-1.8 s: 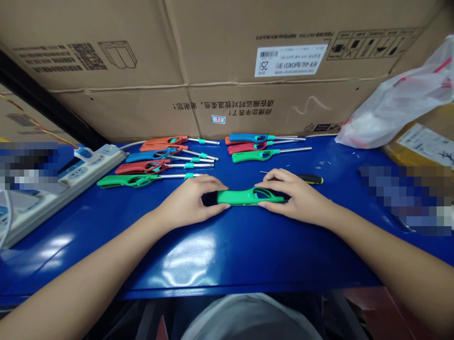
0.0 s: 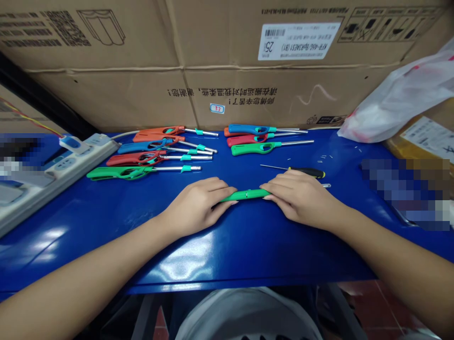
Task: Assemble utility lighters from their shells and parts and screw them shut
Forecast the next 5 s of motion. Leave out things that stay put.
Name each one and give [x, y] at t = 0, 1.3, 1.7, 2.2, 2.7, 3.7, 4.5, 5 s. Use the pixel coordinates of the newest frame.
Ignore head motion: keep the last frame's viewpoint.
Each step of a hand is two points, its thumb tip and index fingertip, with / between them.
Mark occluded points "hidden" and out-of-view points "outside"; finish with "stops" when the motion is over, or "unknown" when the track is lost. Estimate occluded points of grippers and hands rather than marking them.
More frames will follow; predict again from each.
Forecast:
green utility lighter: [247, 195] [252, 191] [250, 195] [252, 195] [249, 183] [250, 179] [253, 188] [255, 191]
black and yellow screwdriver: [299, 171] [299, 171] [299, 171] [299, 171] [299, 171] [299, 171] [296, 169] [308, 145]
left hand: [235, 202]/[242, 194] [243, 202]/[246, 188] [243, 205]/[247, 191] [244, 202]/[248, 191] [236, 189]/[236, 179] [235, 185]/[229, 170] [235, 193]/[233, 181] [232, 199]/[235, 186]
right hand: [267, 195]/[259, 193] [267, 194]/[255, 185] [266, 196]/[256, 193] [261, 201]/[254, 194] [275, 186]/[272, 188] [273, 184]/[270, 180] [293, 173]/[292, 164] [301, 145]/[299, 141]

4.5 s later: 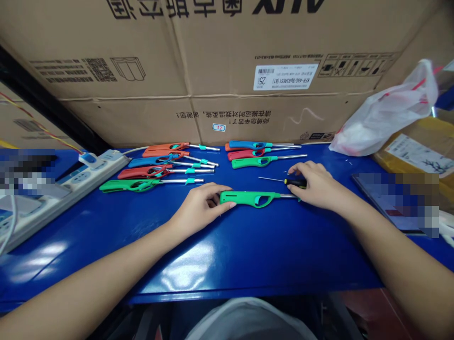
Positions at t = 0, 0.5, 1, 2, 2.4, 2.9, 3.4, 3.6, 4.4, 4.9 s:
green utility lighter: [253, 198] [254, 201] [259, 203] [265, 209] stops
black and yellow screwdriver: [292, 181] [300, 160] [319, 155] [283, 167] [276, 174] [275, 178] [274, 179] [271, 181] [266, 186] [263, 186]
left hand: [236, 204]/[234, 193] [233, 209]/[236, 197] [239, 217]/[242, 201] [240, 209]/[242, 194] [240, 208]/[241, 206] [241, 210]/[241, 209] [242, 211]/[241, 210] [241, 211]/[241, 211] [246, 222]/[249, 204] [247, 223]/[249, 204]
right hand: [290, 184]/[288, 177] [294, 160]/[292, 156] [312, 144]/[318, 149] [285, 143]/[289, 153] [278, 153]/[283, 161] [276, 161]/[283, 164] [276, 161]/[283, 165] [271, 168]/[280, 169] [260, 170]/[269, 176] [257, 173]/[265, 178]

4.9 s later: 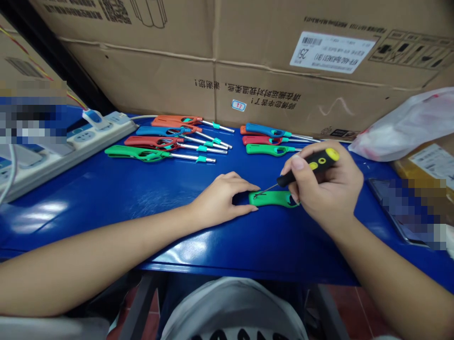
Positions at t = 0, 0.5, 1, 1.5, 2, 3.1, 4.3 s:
black and yellow screwdriver: [294, 173] [307, 171] [312, 169] [309, 169] [294, 173] [286, 161] [290, 165]
left hand: [257, 209]/[263, 191] [259, 199]/[259, 198] [260, 198]/[261, 199] [259, 211]/[264, 188] stops
right hand: [291, 157]/[298, 165] [322, 147]/[321, 157] [329, 142]/[326, 155] [317, 143]/[320, 156] [293, 153]/[299, 163] [269, 168]/[276, 142] [279, 163]/[281, 148]

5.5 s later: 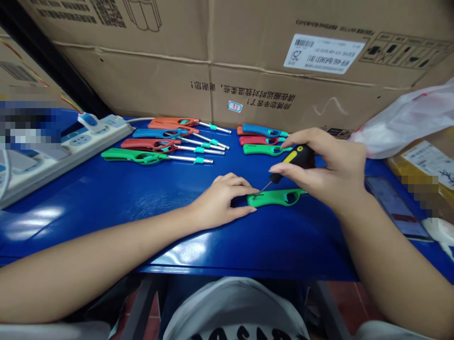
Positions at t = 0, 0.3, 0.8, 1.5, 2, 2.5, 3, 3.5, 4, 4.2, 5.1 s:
right hand: [271, 167]/[279, 148] [272, 172]/[272, 149] [270, 161]/[275, 143] [268, 174]/[270, 151] [281, 167]/[272, 160] [279, 170]/[261, 147] [273, 175]/[268, 160] [271, 174]/[271, 158] [283, 162]/[267, 152] [274, 170]/[272, 157] [274, 170]/[270, 159]

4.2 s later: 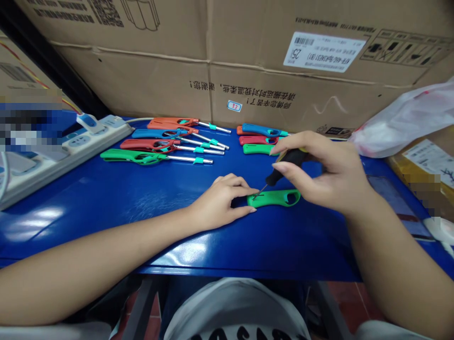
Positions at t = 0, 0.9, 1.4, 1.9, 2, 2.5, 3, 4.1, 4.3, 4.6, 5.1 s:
black and yellow screwdriver: [282, 168] [284, 173] [282, 166] [281, 173] [282, 176] [274, 169] [270, 167] [277, 169] stops
right hand: [274, 170]/[272, 157] [274, 170]/[270, 159] [290, 162]/[272, 150] [280, 177]/[263, 157] [270, 185]/[271, 168] [273, 169]/[258, 141] [272, 170]/[251, 146] [268, 172]/[259, 157] [276, 171]/[256, 153] [278, 168]/[260, 149] [278, 173]/[261, 154]

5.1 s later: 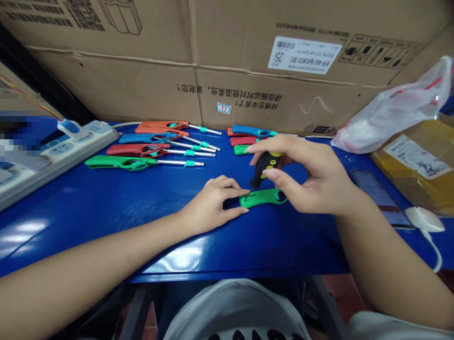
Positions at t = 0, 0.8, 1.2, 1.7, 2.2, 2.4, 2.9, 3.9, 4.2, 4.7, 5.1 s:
green utility lighter: [266, 196] [258, 198] [259, 193] [248, 177] [244, 181] [247, 185] [246, 186] [241, 172] [246, 143] [258, 134] [258, 138]
black and yellow screwdriver: [262, 169] [280, 163] [274, 174] [273, 172] [273, 172] [273, 172] [273, 172] [273, 172] [273, 172] [268, 174] [268, 172]
left hand: [247, 210]/[252, 195] [244, 215]/[250, 192] [234, 197]/[251, 183] [227, 173]/[236, 176] [238, 188]/[238, 183] [242, 190]/[241, 190] [245, 185]/[238, 195] [234, 166]/[226, 183] [235, 136]/[226, 153] [253, 133]/[252, 132] [247, 137]/[251, 136]
right hand: [264, 173]/[247, 155] [283, 164]/[281, 158] [290, 178]/[289, 173] [302, 177]/[296, 174] [284, 183]/[276, 184] [276, 189]/[268, 189] [278, 187]/[269, 187] [275, 178]/[264, 170] [274, 176]/[266, 171] [273, 174]/[261, 172] [274, 173]/[262, 172]

